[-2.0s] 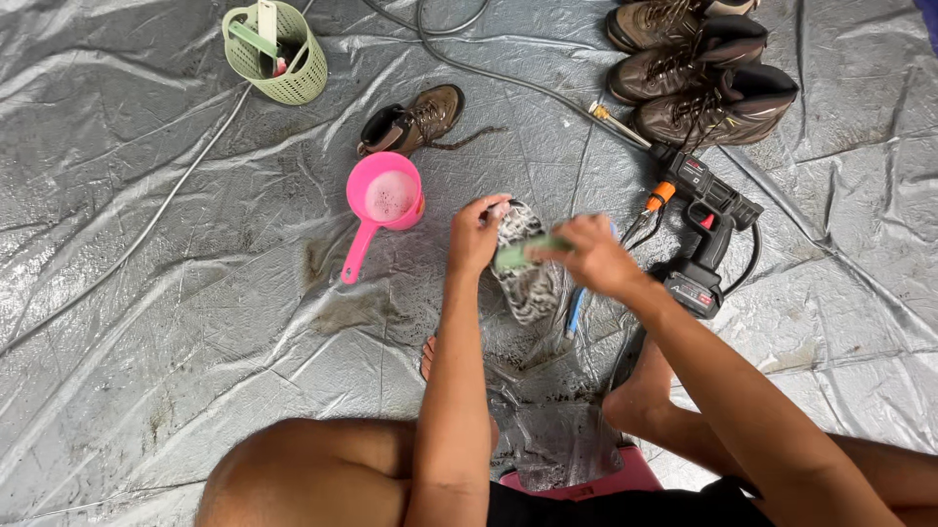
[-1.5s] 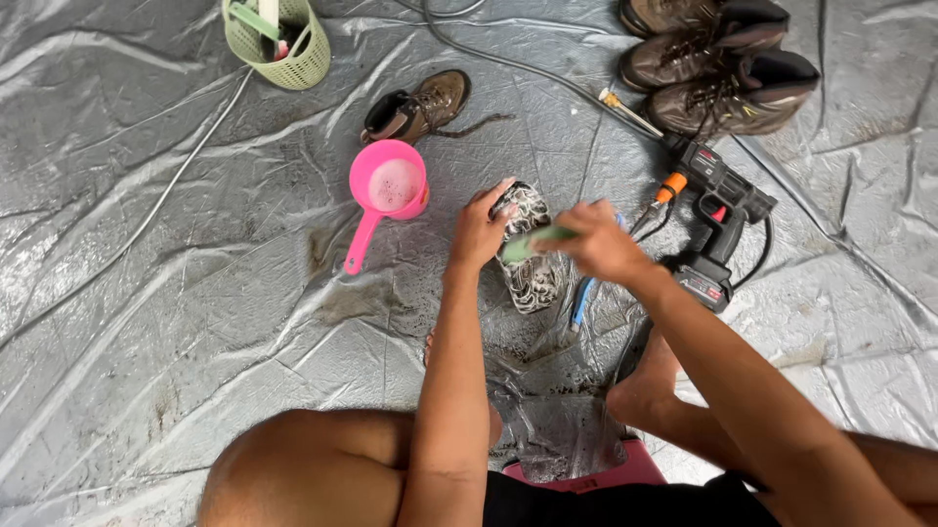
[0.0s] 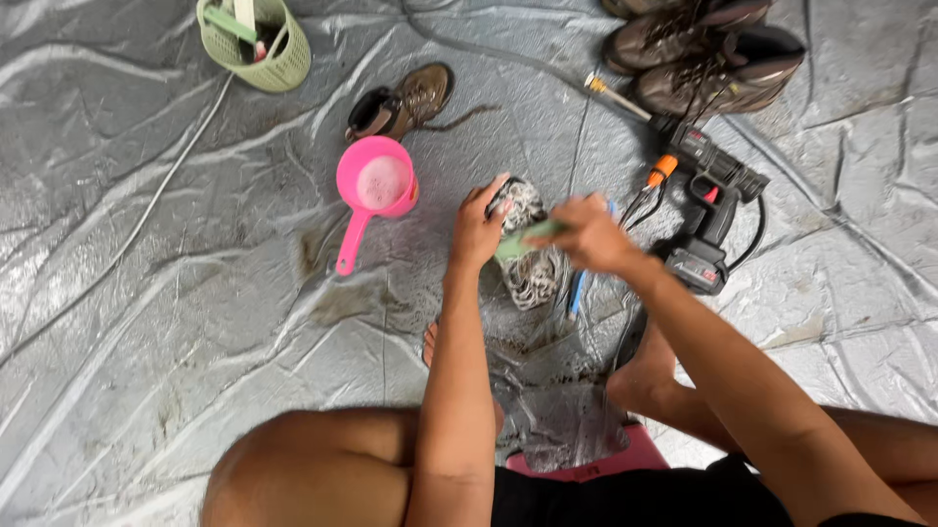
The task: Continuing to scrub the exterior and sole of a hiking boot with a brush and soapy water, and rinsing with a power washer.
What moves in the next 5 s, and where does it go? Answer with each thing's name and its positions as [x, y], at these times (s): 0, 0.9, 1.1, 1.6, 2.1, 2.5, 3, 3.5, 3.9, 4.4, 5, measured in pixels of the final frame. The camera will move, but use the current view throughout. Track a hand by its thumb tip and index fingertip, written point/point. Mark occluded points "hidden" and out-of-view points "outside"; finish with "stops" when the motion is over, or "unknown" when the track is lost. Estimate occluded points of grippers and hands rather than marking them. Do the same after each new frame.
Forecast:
green scrub brush: [529, 239] [540, 234] [542, 218] [551, 222] [543, 222] [521, 253] [518, 252] [505, 265] [533, 213] [542, 213] [531, 215]
left hand: [507, 197]/[505, 169] [502, 201]/[501, 172] [505, 205]/[502, 176] [496, 202]/[493, 172] [504, 205]/[502, 175] [501, 207]/[500, 178] [490, 201]/[495, 188] [493, 205]/[497, 190] [495, 204]/[498, 193] [504, 206]/[504, 195] [523, 245]/[508, 196]
right hand: [560, 243]/[542, 247] [568, 247]/[542, 244] [573, 226]/[548, 224] [581, 234]/[553, 226] [569, 232]/[546, 231] [548, 259]/[517, 254] [542, 259]/[515, 257] [533, 269]/[503, 270] [558, 225]/[535, 218] [561, 232]/[543, 220] [543, 231]/[535, 222]

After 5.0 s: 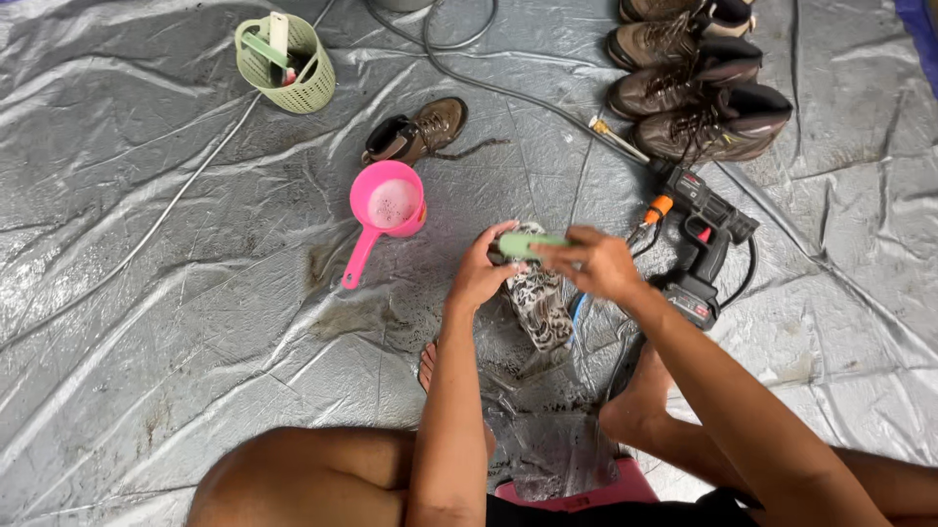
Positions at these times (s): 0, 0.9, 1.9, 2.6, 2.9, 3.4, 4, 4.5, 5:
brown hiking boot: [535, 285] [522, 243] [506, 248] [529, 261] [521, 259] [505, 268] stops
green scrub brush: [533, 244] [565, 235] [536, 228] [536, 210] [533, 221] [530, 233] [530, 228] [530, 241] [563, 250]
left hand: [524, 273]/[512, 226] [516, 246]/[516, 205] [486, 238]/[499, 198] [527, 232]/[510, 208] [511, 225]/[503, 199] [477, 238]/[495, 210] [479, 231]/[496, 206] [479, 238]/[497, 210] [485, 229]/[499, 207]
right hand: [544, 261]/[537, 251] [562, 253]/[567, 231] [534, 253]/[541, 223] [545, 230]/[545, 207] [542, 240]/[540, 220] [537, 246]/[532, 240] [536, 251]/[536, 241] [543, 257]/[538, 253] [564, 250]/[562, 254]

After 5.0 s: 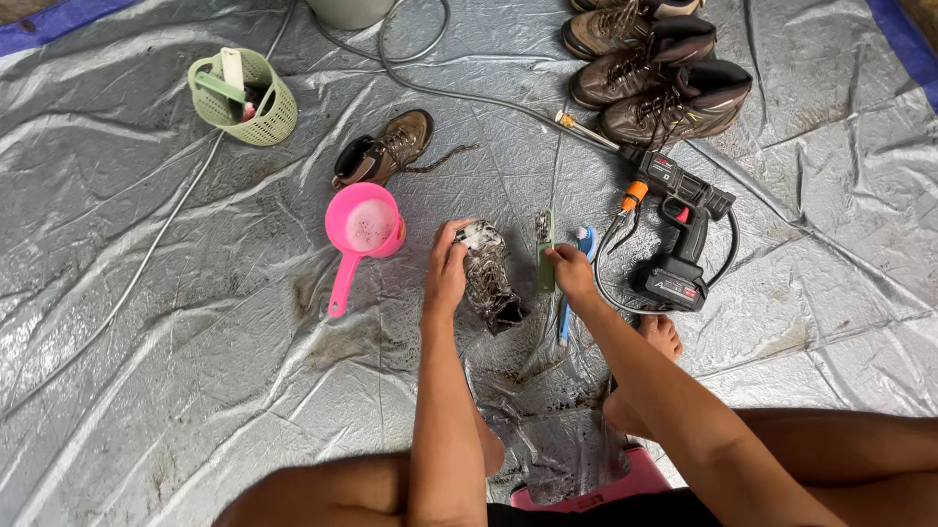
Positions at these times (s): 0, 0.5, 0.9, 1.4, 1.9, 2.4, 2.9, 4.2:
brown hiking boot: [490, 277] [504, 247] [512, 235] [524, 244] [531, 233] [495, 220] [489, 226] [487, 231]
green scrub brush: [545, 250] [544, 227] stops
black cordless power washer gun: [683, 206] [683, 206] [683, 206] [684, 205] [664, 205] [665, 167] [656, 187] [702, 163]
left hand: [461, 244]/[471, 220] [508, 197]/[485, 185] [519, 236]/[485, 194] [596, 263]/[587, 231] [578, 281]/[557, 243] [484, 247]/[482, 223] [506, 254]/[488, 240] [502, 256]/[486, 244]
right hand: [546, 250]/[545, 254] [541, 242]/[547, 228] [605, 243]/[615, 232] [655, 248]/[689, 231] [653, 236]/[687, 229] [643, 194]/[655, 190] [658, 216]/[677, 205] [704, 199]/[725, 167]

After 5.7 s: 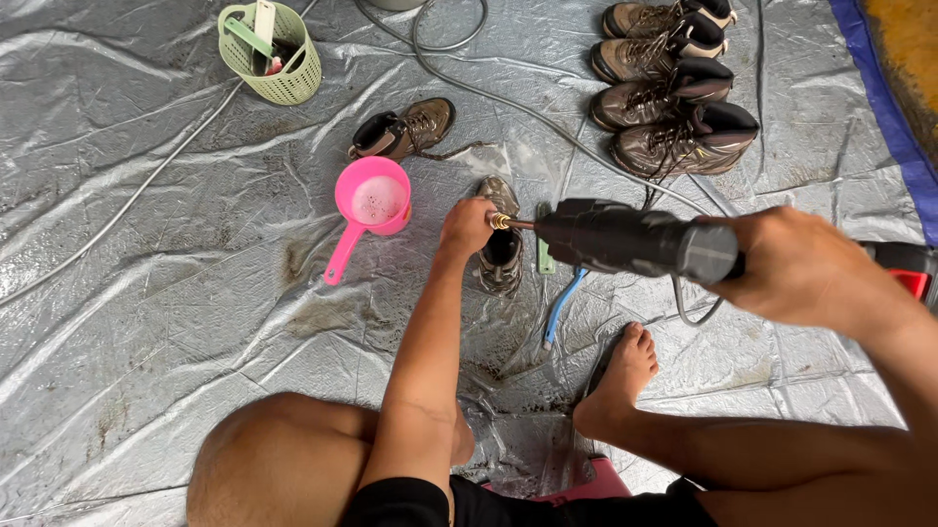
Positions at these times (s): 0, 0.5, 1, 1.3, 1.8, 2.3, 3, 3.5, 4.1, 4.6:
brown hiking boot: [498, 237] [482, 188] [485, 185] [489, 188] [486, 196] [479, 202] [477, 205] [476, 203] [475, 203] [490, 181]
black cordless power washer gun: [689, 252] [617, 257] [601, 248] [607, 264] [619, 274] [635, 284] [649, 281] [663, 276] [666, 268] [604, 264]
left hand: [487, 217]/[493, 224] [480, 181]/[481, 187] [485, 178]/[480, 185] [488, 179]/[483, 181] [487, 180]/[480, 183] [474, 186]/[472, 187] [471, 183]/[466, 186] [469, 198]/[459, 186] [469, 192]/[463, 184] [493, 179]/[486, 173]
right hand: [720, 281]/[701, 264] [635, 280]/[613, 253] [620, 258]/[600, 249] [627, 268]/[609, 262] [641, 282]/[622, 274] [667, 298]/[646, 285] [694, 312]/[662, 279] [690, 301]/[659, 264] [710, 281]/[674, 267] [627, 282]/[602, 257]

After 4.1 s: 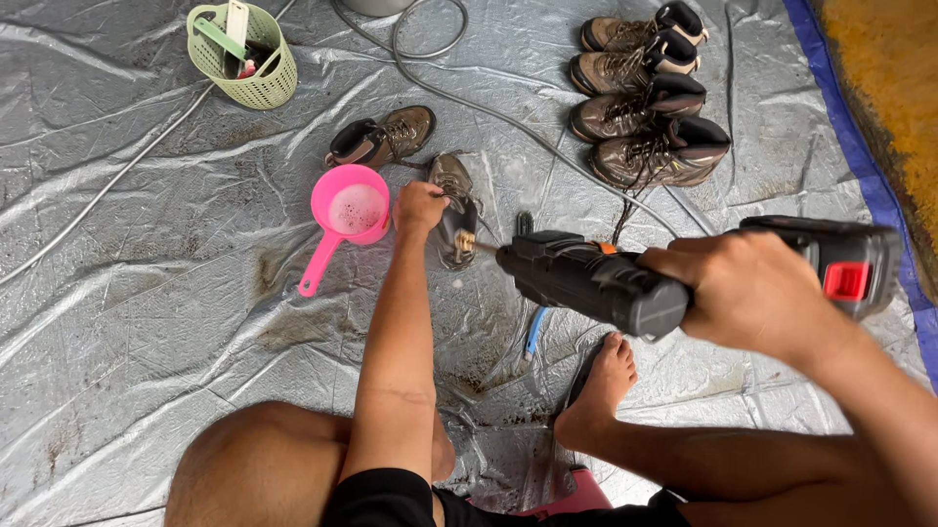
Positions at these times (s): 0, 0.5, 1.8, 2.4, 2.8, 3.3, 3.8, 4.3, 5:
brown hiking boot: [454, 211] [469, 190] [441, 180] [457, 212] [463, 221] [475, 223] [474, 215] [458, 173] [493, 155]
black cordless power washer gun: [645, 281] [583, 275] [534, 302] [566, 305] [568, 307] [575, 311] [570, 334] [580, 330] [599, 281]
left hand: [448, 200]/[442, 192] [473, 187]/[465, 181] [472, 215]/[457, 212] [462, 216]/[452, 218] [459, 187]/[417, 176] [483, 193]/[431, 158] [463, 173]/[442, 148] [463, 137]/[440, 111] [491, 149]/[495, 115]
right hand: [688, 294]/[653, 280] [606, 293]/[582, 268] [551, 354]/[541, 315] [583, 334]/[572, 300] [590, 343]/[574, 305] [604, 344]/[588, 310] [600, 355]/[578, 329] [605, 350]/[586, 327] [624, 316]/[605, 271]

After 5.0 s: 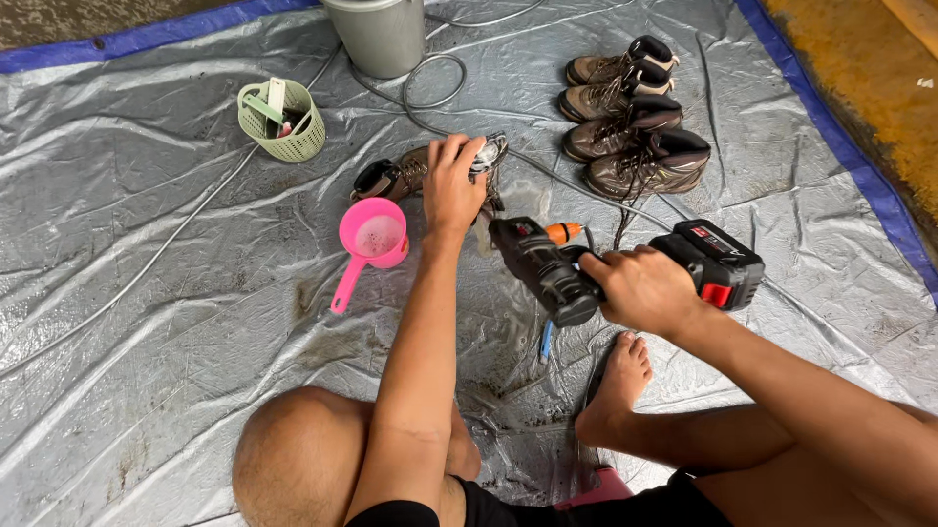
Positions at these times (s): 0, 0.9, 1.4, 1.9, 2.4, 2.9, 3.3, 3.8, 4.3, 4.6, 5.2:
brown hiking boot: [482, 176] [471, 210] [472, 226] [472, 225] [483, 225] [477, 224] [483, 228] [481, 230] [479, 223] [466, 176] [489, 211]
black cordless power washer gun: [583, 272] [592, 299] [572, 311] [569, 314] [552, 291] [541, 270] [554, 274] [554, 277] [555, 290] [559, 272] [587, 309]
left hand: [481, 171]/[480, 142] [476, 177]/[458, 149] [485, 235]/[486, 219] [480, 240]/[477, 238] [474, 218]/[479, 216] [478, 229]/[486, 220] [490, 220]/[485, 222] [488, 215]/[484, 218] [485, 213]/[482, 214] [477, 175]/[474, 167] [509, 247]/[493, 231]
right hand: [609, 301]/[587, 263] [627, 328]/[597, 291] [600, 324]/[576, 307] [600, 334]/[573, 310] [565, 299]/[557, 292] [562, 296]/[553, 276] [543, 297]/[555, 294] [545, 295]/[551, 294] [543, 313]/[549, 315] [551, 296]/[559, 300] [582, 329]/[598, 337]

